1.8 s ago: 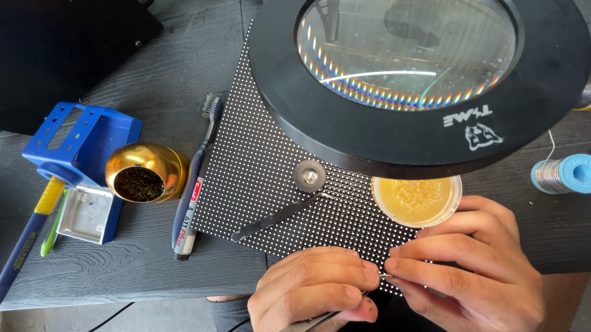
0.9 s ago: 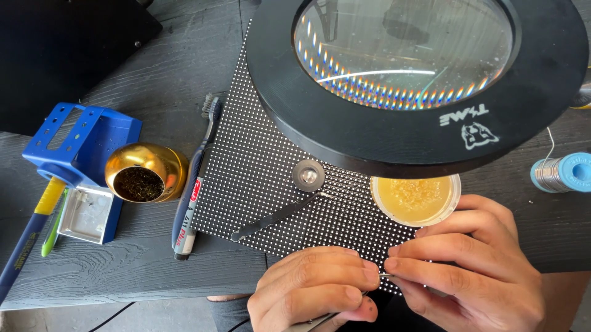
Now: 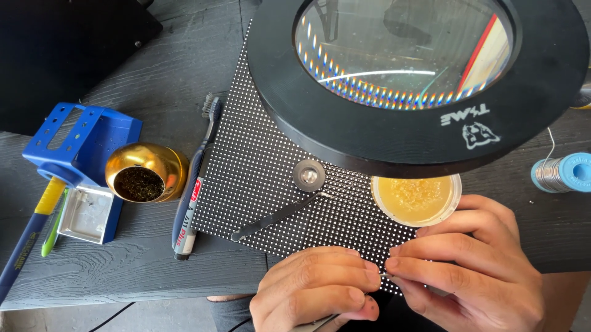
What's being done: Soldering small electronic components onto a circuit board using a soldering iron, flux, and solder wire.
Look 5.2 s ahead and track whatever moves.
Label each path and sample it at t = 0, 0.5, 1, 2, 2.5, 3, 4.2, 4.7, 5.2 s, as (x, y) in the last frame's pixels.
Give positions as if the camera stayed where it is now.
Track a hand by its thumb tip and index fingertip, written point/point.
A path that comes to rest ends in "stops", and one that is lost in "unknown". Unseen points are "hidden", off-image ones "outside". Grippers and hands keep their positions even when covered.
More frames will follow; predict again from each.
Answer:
silver curved tweezers: (381, 276) (380, 276) (382, 278) (397, 302) outside (432, 304) (408, 294) (404, 294) (402, 294)
left hand: (373, 308)/(359, 298) (374, 309)/(357, 299) (376, 311)/(359, 300) outside outside outside/(415, 321) outside/(390, 329) stops
right hand: (394, 272)/(391, 264) (395, 274)/(393, 264) (396, 277)/(394, 269) (448, 287)/(444, 281) (507, 320)/(497, 299) (531, 251)/(530, 261) (428, 283)/(428, 272) (426, 286)/(424, 272) (423, 283)/(425, 273)

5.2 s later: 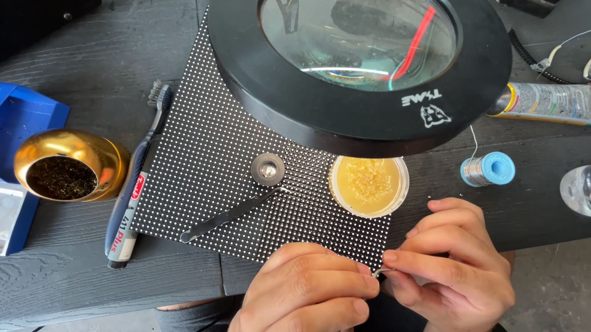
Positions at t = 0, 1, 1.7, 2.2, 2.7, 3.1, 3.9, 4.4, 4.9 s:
silver curved tweezers: (378, 272) (375, 270) (370, 269) (369, 271) (367, 271) (366, 272) stops
left hand: (358, 319)/(366, 309) (356, 311)/(363, 301) (351, 312)/(359, 300) (352, 312)/(356, 300) (349, 315)/(358, 301) (350, 314)/(355, 302) (346, 317)/(356, 302) (343, 318)/(353, 302) (339, 321)/(348, 303)

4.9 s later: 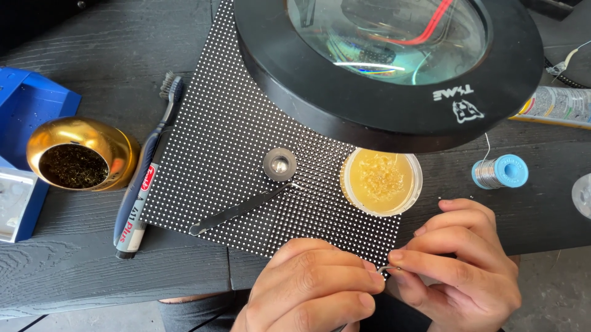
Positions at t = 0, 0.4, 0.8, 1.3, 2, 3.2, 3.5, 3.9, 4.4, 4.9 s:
tiny electronic component: (400, 268) (399, 268) (398, 269) (398, 268) (398, 268) (408, 273) (410, 274) (413, 265) (409, 264) hidden
left hand: (359, 316)/(368, 298) (362, 315)/(372, 300) (363, 313)/(371, 299) (366, 309)/(372, 300) (364, 314)/(369, 299) (363, 319)/(370, 302) (379, 322)/(387, 313) (374, 320)/(379, 311) (369, 319)/(375, 306) (370, 318)/(378, 305)
right hand: (394, 269)/(394, 258) (391, 267)/(396, 258) (394, 267)/(394, 259) (392, 268)/(394, 258) (392, 269)/(395, 260) (399, 269)/(405, 263) (407, 277)/(405, 263) (406, 264)/(409, 260) (409, 262)/(402, 257) (397, 263)/(397, 257)

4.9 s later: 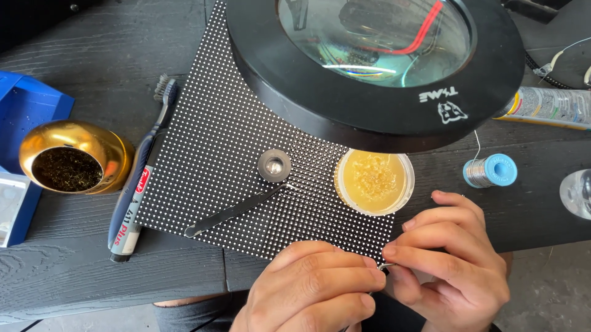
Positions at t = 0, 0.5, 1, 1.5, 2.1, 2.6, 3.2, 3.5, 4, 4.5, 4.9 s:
right hand: (390, 261)/(390, 255) (388, 264)/(390, 257) (389, 269)/(390, 258) (391, 270)/(392, 263) (386, 267)/(388, 260) (387, 271)/(388, 263) (387, 271)/(386, 263) (387, 271)/(387, 263) (390, 270)/(393, 261) (397, 283)/(395, 266) (395, 270)/(392, 261)

